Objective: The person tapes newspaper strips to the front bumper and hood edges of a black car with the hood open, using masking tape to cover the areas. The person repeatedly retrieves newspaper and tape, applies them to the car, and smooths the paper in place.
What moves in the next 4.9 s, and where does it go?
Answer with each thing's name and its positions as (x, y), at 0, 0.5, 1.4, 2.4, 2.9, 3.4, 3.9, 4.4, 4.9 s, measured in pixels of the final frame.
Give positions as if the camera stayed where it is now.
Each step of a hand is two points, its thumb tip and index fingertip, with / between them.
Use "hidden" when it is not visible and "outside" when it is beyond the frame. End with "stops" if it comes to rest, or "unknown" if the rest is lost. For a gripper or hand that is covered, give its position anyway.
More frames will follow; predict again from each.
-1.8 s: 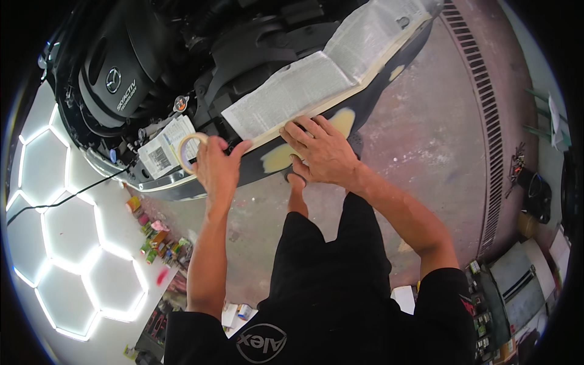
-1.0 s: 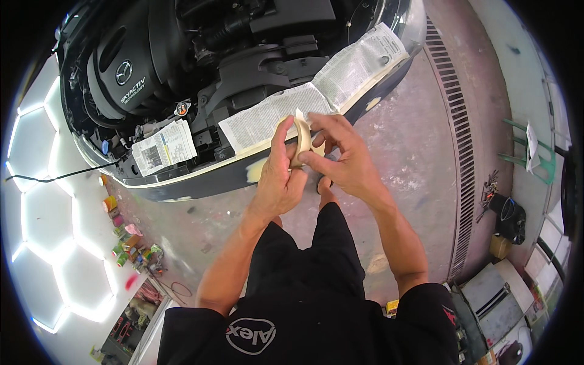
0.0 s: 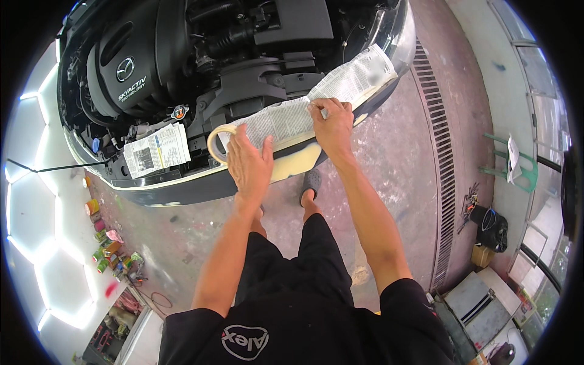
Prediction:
masking tape roll: (224, 144) (209, 143) (287, 190) (175, 260) (162, 252) (145, 218) (156, 216) (395, 251) (507, 200)
newspaper strip with bold headline: (157, 151) (157, 151) (157, 151) (153, 151) (141, 154) (138, 160) (116, 195) (405, 297) (500, 222)
left hand: (271, 139)/(247, 125) (248, 134)/(228, 121) (306, 197)/(303, 189) (188, 251)/(182, 244) (173, 247)/(170, 238) (159, 206)/(152, 196) (159, 203)/(169, 195) (384, 275)/(387, 270) (502, 222)/(494, 211)
right hand: (314, 107)/(314, 104) (312, 97)/(326, 79) (388, 54)/(392, 48) (187, 136)/(190, 122) (173, 137)/(178, 128) (166, 135)/(168, 125) (182, 236)/(164, 224) (415, 292)/(419, 251) (496, 220)/(495, 189)

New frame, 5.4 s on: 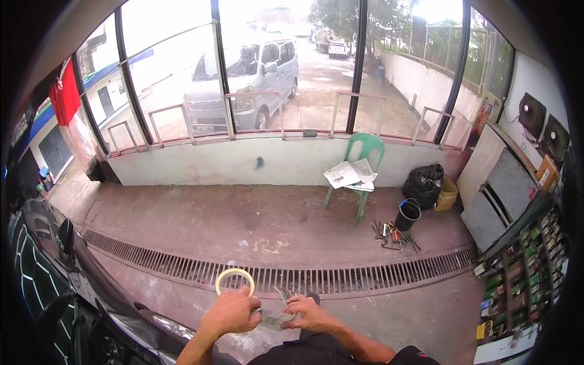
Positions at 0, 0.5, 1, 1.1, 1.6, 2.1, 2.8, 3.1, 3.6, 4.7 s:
masking tape roll: (235, 285) (243, 167) (251, 137) (254, 134) (268, 112) (294, 44) (294, 42) (286, 56) (288, 56) (272, 87)
newspaper strip with bold headline: (274, 318) (290, 175) (288, 109) (286, 100) (290, 69) (300, 41) (296, 46) (299, 48) (305, 49) (291, 61)
left hand: (258, 316)/(255, 309) (258, 177)/(253, 182) (255, 138)/(257, 142) (258, 134)/(260, 137) (278, 108)/(274, 108) (301, 46)/(293, 37) (301, 45)/(298, 35) (293, 57)/(293, 47) (296, 55)/(295, 45) (277, 88)/(279, 79)
right hand: (284, 328)/(283, 313) (323, 197)/(324, 194) (323, 95)/(323, 95) (317, 82)/(318, 82) (302, 45)/(305, 43) (304, 27)/(306, 23) (301, 36)/(301, 35) (304, 22)/(305, 21) (308, 23)/(314, 20) (288, 55)/(292, 47)

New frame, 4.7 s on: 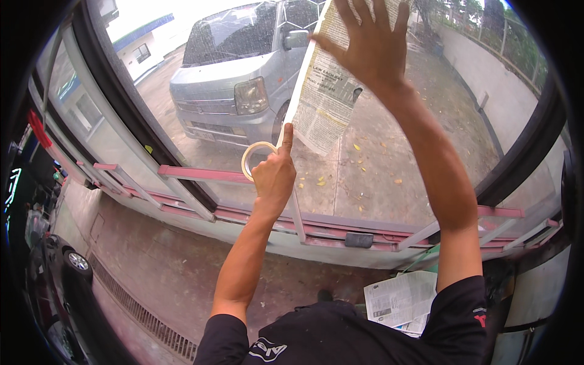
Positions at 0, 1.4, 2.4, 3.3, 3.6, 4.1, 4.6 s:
masking tape roll: (261, 162) (149, 257) hidden hidden hidden hidden hidden
left hand: (281, 157)/(287, 124) (190, 245)/(175, 240) unknown
right hand: (320, 32)/outside (163, 213)/(172, 198) unknown

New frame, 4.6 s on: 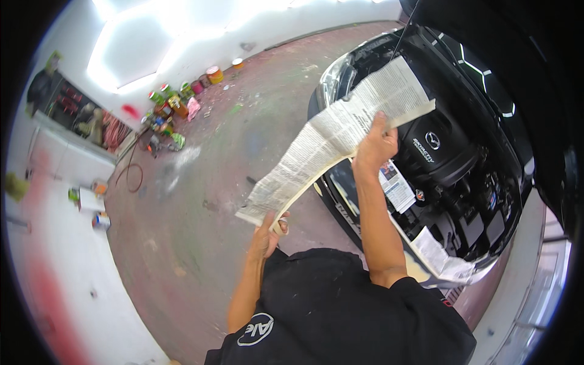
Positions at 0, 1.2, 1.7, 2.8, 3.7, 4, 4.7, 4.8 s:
masking tape roll: (282, 224) hidden hidden hidden (323, 75) (323, 75) (328, 73) (328, 74)
newspaper strip with bold headline: (328, 141) (351, 140) (341, 137) (340, 137) (343, 126) stops
left hand: (268, 213)/(280, 211) (312, 89)/(310, 90) (301, 95)/(299, 98) (304, 95)/(302, 97) (321, 91)/(324, 92) (323, 91)/(325, 92) (328, 90)/(329, 91) (328, 90)/(329, 91)
right hand: (383, 114)/(377, 111) (371, 187)/(369, 189) (365, 189)/(366, 194) (357, 175)/(360, 181) (339, 147)/(344, 156) (338, 144)/(343, 153) (334, 136)/(337, 143) (333, 134)/(337, 142)

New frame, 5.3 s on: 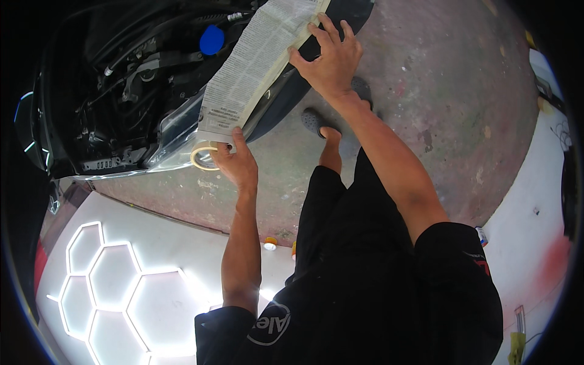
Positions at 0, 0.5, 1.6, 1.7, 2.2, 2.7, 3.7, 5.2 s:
masking tape roll: (207, 155) (208, 156) (198, 180) (204, 186) (247, 154) (307, 102) hidden hidden
newspaper strip with bold headline: (255, 59) (257, 59) (270, 46) (275, 41) (276, 35) (290, 23) hidden hidden
left hand: (238, 129)/(230, 127) (244, 131)/(233, 127) (229, 148)/(221, 160) (231, 158)/(226, 165) (284, 134)/(280, 136) (343, 73)/(340, 79) unknown
right hand: (292, 52)/(309, 27) (277, 71)/(307, 29) (249, 144)/(245, 110) (261, 123)/(263, 88) outside outside unknown

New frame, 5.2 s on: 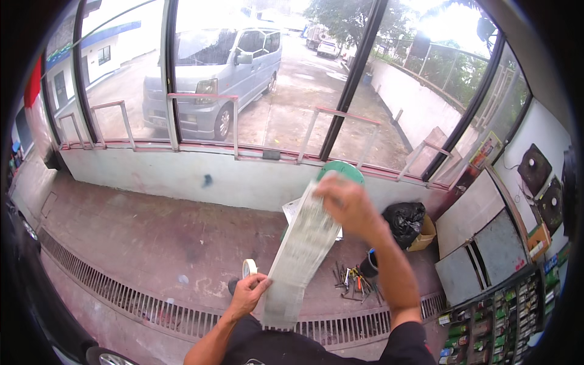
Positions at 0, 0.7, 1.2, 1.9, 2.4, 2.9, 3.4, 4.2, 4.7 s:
masking tape roll: (249, 271) (248, 125) (288, 39) (281, 48) (273, 53) (271, 56) (242, 94) (246, 97) (211, 129)
newspaper strip with color photo: (299, 254) (284, 96) (299, 42) (299, 47) (297, 46) (292, 55) (282, 62) (283, 62) (238, 93)
left hand: (269, 282)/(269, 283) (262, 127)/(260, 126) (297, 46)/(291, 32) (289, 53)/(294, 38) (284, 55)/(287, 41) (279, 62)/(283, 48) (247, 98)/(253, 84) (254, 93)/(252, 94) (235, 124)/(222, 118)
right hand: (325, 198)/(316, 193) (303, 58)/(302, 55) (310, 28)/(314, 18) (313, 20)/(315, 20) (312, 16)/(316, 15) (287, 43)/(295, 35) (269, 74)/(274, 63) (258, 86)/(255, 83) (233, 91)/(229, 91)

